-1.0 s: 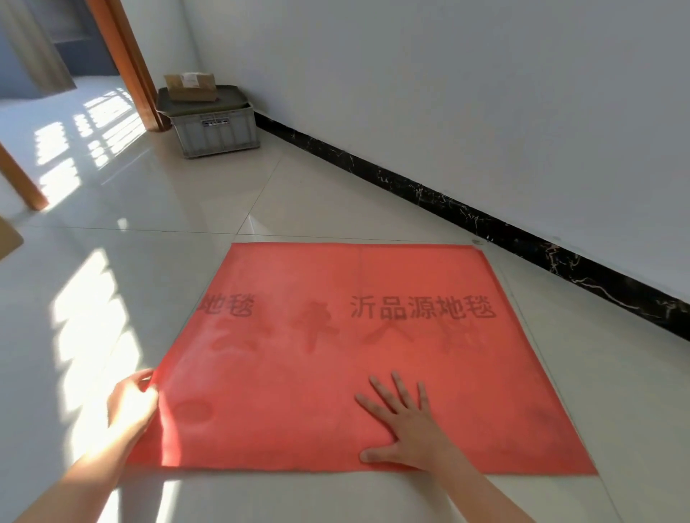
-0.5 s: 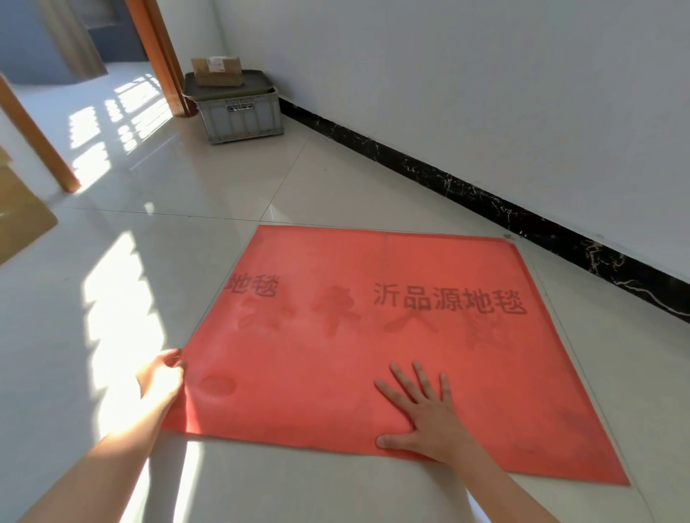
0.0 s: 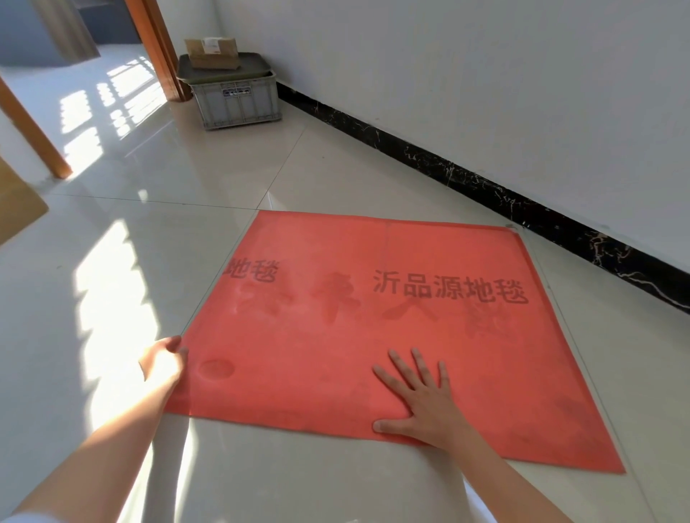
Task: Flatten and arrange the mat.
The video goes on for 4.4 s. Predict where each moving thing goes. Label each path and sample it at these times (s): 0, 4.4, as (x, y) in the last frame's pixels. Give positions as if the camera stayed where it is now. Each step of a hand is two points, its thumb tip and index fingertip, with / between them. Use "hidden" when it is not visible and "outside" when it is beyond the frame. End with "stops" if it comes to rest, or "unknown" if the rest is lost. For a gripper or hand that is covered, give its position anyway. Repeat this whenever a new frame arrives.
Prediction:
red mat: (383, 313) (372, 299)
left hand: (186, 349)/(179, 342) (221, 241)/(202, 229)
right hand: (377, 427)/(377, 365) (259, 223)/(264, 205)

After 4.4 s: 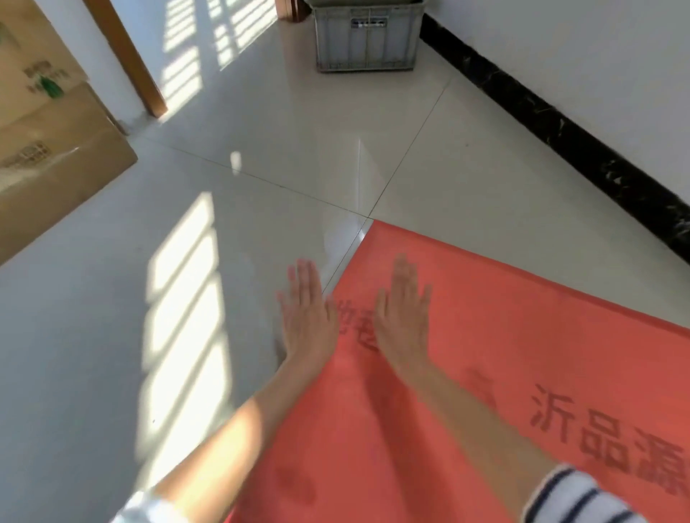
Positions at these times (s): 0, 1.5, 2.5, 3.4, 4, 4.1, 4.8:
left hand: (326, 291)/(304, 262) (375, 220)/(372, 190) outside outside outside outside outside
right hand: (385, 282)/(396, 250) (521, 197)/(538, 171) outside outside outside outside outside

